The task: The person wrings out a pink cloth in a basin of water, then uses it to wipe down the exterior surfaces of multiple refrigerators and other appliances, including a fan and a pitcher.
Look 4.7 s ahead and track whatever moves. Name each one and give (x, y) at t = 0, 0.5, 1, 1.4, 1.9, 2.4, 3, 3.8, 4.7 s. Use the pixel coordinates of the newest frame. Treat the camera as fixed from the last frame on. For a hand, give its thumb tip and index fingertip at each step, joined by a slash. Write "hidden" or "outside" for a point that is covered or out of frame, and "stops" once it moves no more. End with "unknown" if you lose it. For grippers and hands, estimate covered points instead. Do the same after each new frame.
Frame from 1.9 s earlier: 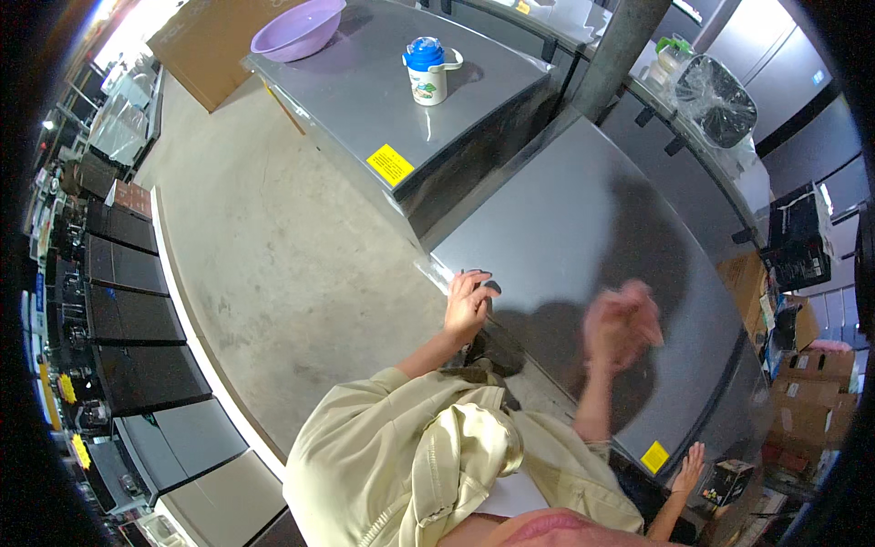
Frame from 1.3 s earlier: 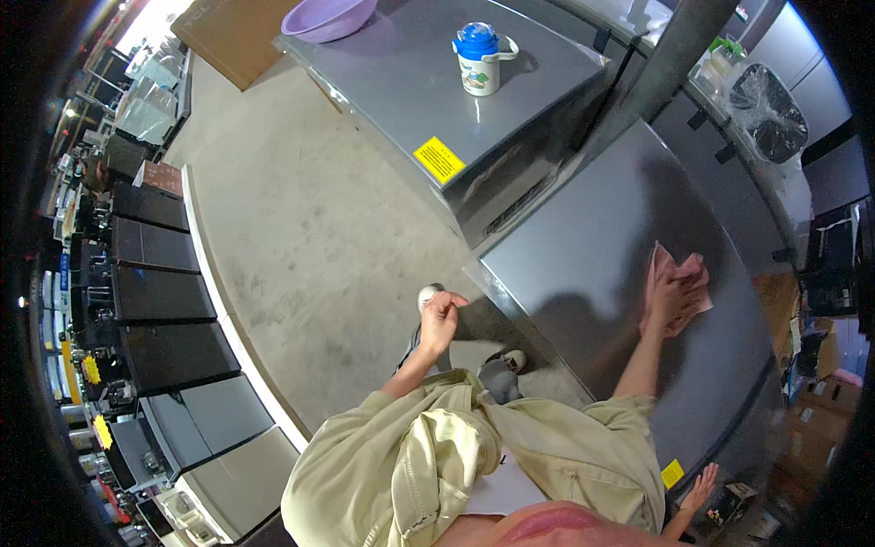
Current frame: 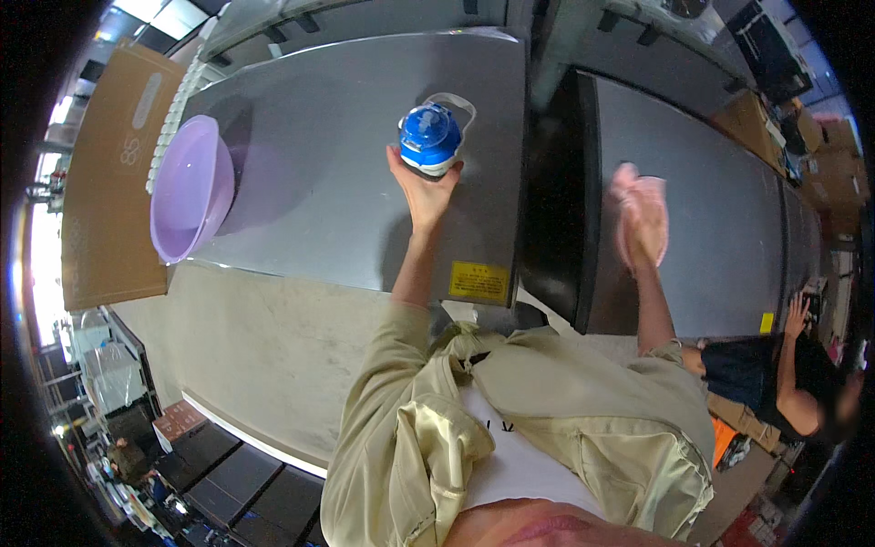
pink cloth: (640, 216) (490, 217) (446, 86) (484, 107) (296, 196) (312, 80) (468, 82) (490, 111) (390, 289)
white water bottle with blue lid: (429, 141) (390, 153) (253, 249) (244, 248) (243, 261) (246, 272) (258, 232) (290, 119) (300, 147)
left hand: (460, 166)/(389, 148) (431, 180)/(385, 154) (301, 262)/(279, 257) (295, 258)/(265, 257) (302, 273)/(263, 273) (315, 288)/(271, 284) (319, 242)/(299, 230) (351, 122)/(300, 115) (476, 313)/(484, 298)
right hand: (639, 202)/(653, 188) (476, 231)/(477, 209) (400, 105)/(408, 88) (454, 128)/(454, 104) (293, 232)/(273, 217) (289, 103)/(285, 89) (437, 89)/(448, 70) (461, 112)/(462, 96) (383, 310)/(382, 286)

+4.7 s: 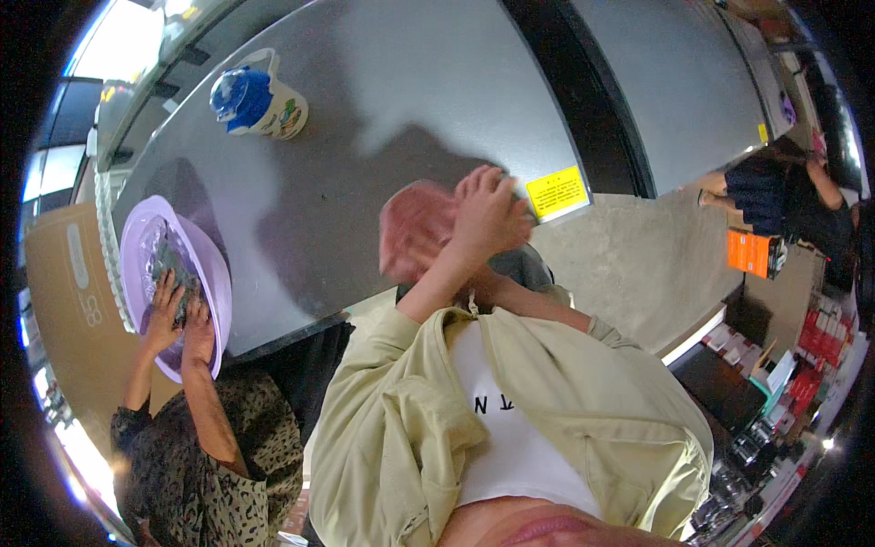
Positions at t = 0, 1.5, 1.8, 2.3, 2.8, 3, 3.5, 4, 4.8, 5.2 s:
pink cloth: (418, 232) (280, 321) (429, 188) (359, 242) (392, 136) (439, 143) (503, 164) (677, 332) (727, 395) (736, 374)
left hand: (518, 198)/(516, 180) (398, 189)/(378, 174) (438, 176)/(421, 160) (422, 173)/(405, 159) (444, 134)/(430, 121) (455, 129)/(442, 117) (529, 171)/(519, 160) (695, 315)/(686, 314) (732, 345)/(724, 342) (741, 360)/(736, 374)
right hand: (425, 257)/(410, 233) (587, 235)/(579, 224) (592, 258)/(584, 246) (608, 282)/(604, 273) (595, 278)/(592, 267) (590, 286)/(587, 281) (568, 283)/(565, 279) (683, 344)/(672, 342) (736, 393)/(736, 390) (735, 384)/(731, 377)

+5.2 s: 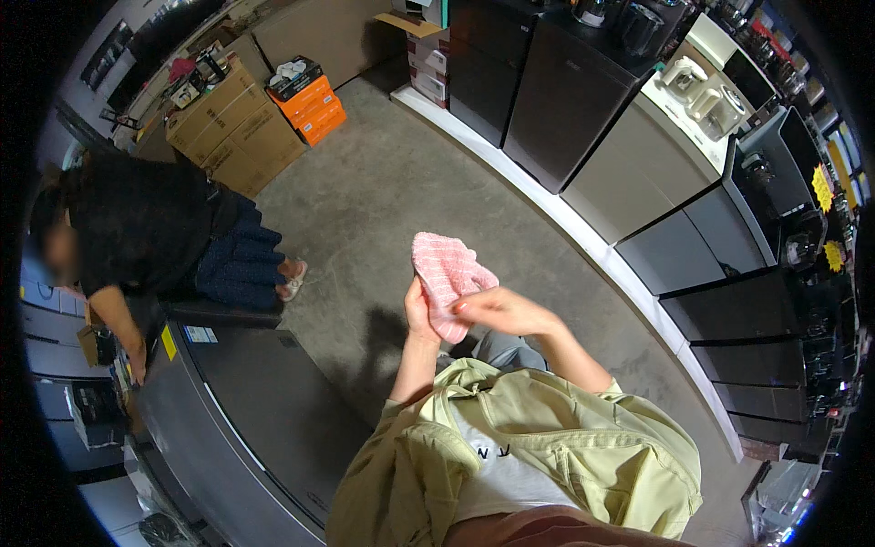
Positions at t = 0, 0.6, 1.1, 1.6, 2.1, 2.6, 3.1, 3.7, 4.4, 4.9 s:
pink cloth: (450, 280) (539, 124) (601, 64) (523, 18) (494, 10) (482, 3) (487, 4) (487, 10) (508, 17) (449, 48)
left hand: (424, 265)/(455, 249) (541, 142)/(548, 132) (450, 165)/(455, 166) (417, 124)/(419, 126) (429, 106)/(431, 110) (427, 98)/(425, 103) (425, 96)/(424, 100) (409, 128)/(410, 133) (388, 134)/(388, 138) (347, 137)/(347, 141)
right hand: (464, 304)/(457, 314) (562, 114)/(540, 112) (584, 58)/(595, 51) (507, 20)/(506, 17) (480, 16)/(478, 16) (470, 7)/(470, 6) (476, 4)/(476, 3) (488, 11)/(485, 5) (506, 12)/(510, 7) (445, 33)/(440, 43)

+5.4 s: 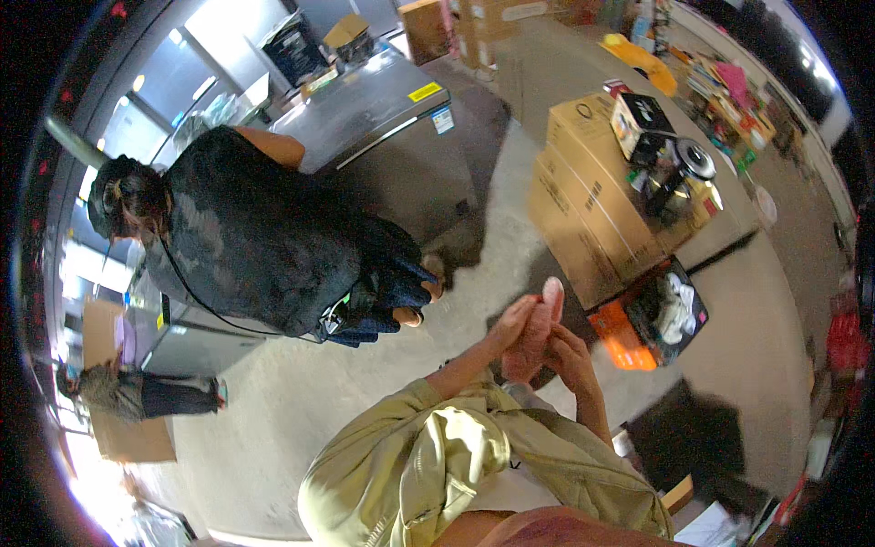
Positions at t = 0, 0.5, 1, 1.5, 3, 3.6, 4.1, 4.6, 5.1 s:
pink cloth: (533, 335) (518, 176) (506, 94) (469, 81) (462, 33) (444, 11) outside (357, 5) (337, 14)
left hand: (537, 305)/(546, 303) (528, 173)/(529, 174) (457, 104)/(455, 102) (440, 114)/(426, 110) (417, 65)/(406, 73) outside outside outside outside
right hand: (553, 337)/(544, 324) (531, 169)/(518, 171) (506, 86)/(507, 90) (465, 74)/(461, 76) (461, 28)/(455, 31) (443, 9)/(440, 11) outside (355, 5)/(357, 5) (333, 14)/(335, 14)

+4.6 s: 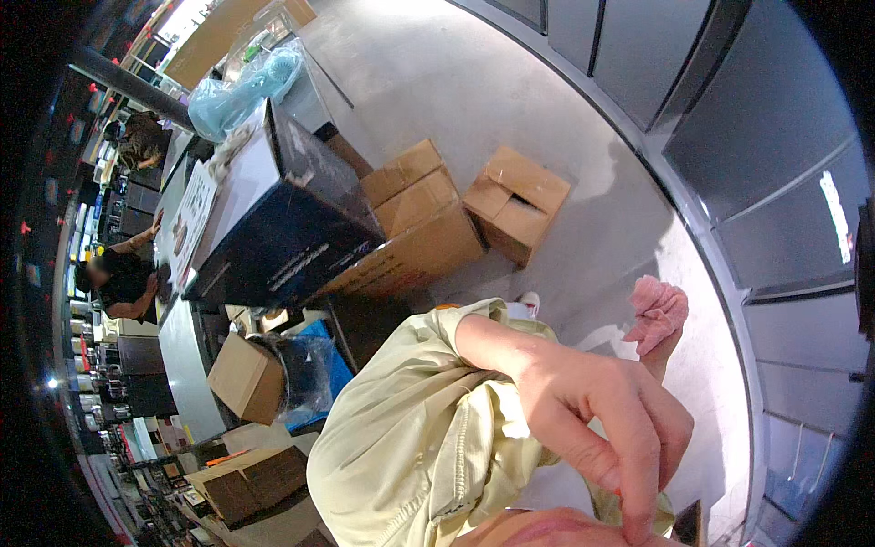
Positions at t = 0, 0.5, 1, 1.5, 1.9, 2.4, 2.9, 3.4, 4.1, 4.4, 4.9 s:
pink cloth: (656, 312) (689, 197) (642, 66) (539, 34) (426, 33) (305, 135) (242, 183) (282, 177) (247, 207) (316, 143) (297, 150)
left hand: (615, 490)/(632, 536) (724, 73)/(755, 72) outside (489, 31)/(485, 31) (391, 82)/(386, 87) (315, 149)/(311, 168) (316, 147)/(311, 163) (320, 145)/(316, 163) (318, 143)/(315, 161) (311, 144)/(314, 164) (310, 140)/(306, 157)
right hand: (660, 301)/(660, 308) (690, 181)/(692, 187) (646, 57)/(635, 60) (534, 23)/(521, 31) (420, 24)/(413, 34) (317, 129)/(307, 139) (242, 191)/(236, 196) (293, 167)/(283, 181) (258, 204)/(248, 214) (317, 131)/(309, 146) (302, 141)/(291, 152)

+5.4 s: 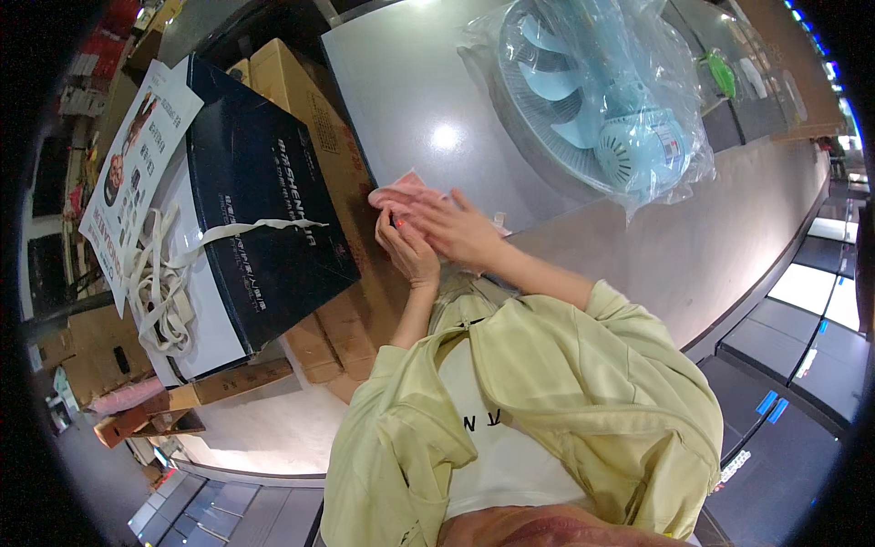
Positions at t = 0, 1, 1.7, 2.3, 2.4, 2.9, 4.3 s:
pink cloth: (414, 202) (488, 103) (388, 16) (527, 171) (538, 178) (665, 150) (659, 29)
left hand: (400, 221)/(387, 207) (415, 190)/(392, 169) (420, 201)/(399, 178) (414, 187)/(398, 168) (457, 183)/(443, 160) (550, 213)/(526, 193) (585, 237)/(566, 240)
right hand: (440, 217)/(423, 195) (483, 110)/(488, 86) (384, 20)/(380, 15) (534, 202)/(530, 180) (553, 201)/(548, 185) (664, 166)/(663, 152) (662, 32)/(656, 22)

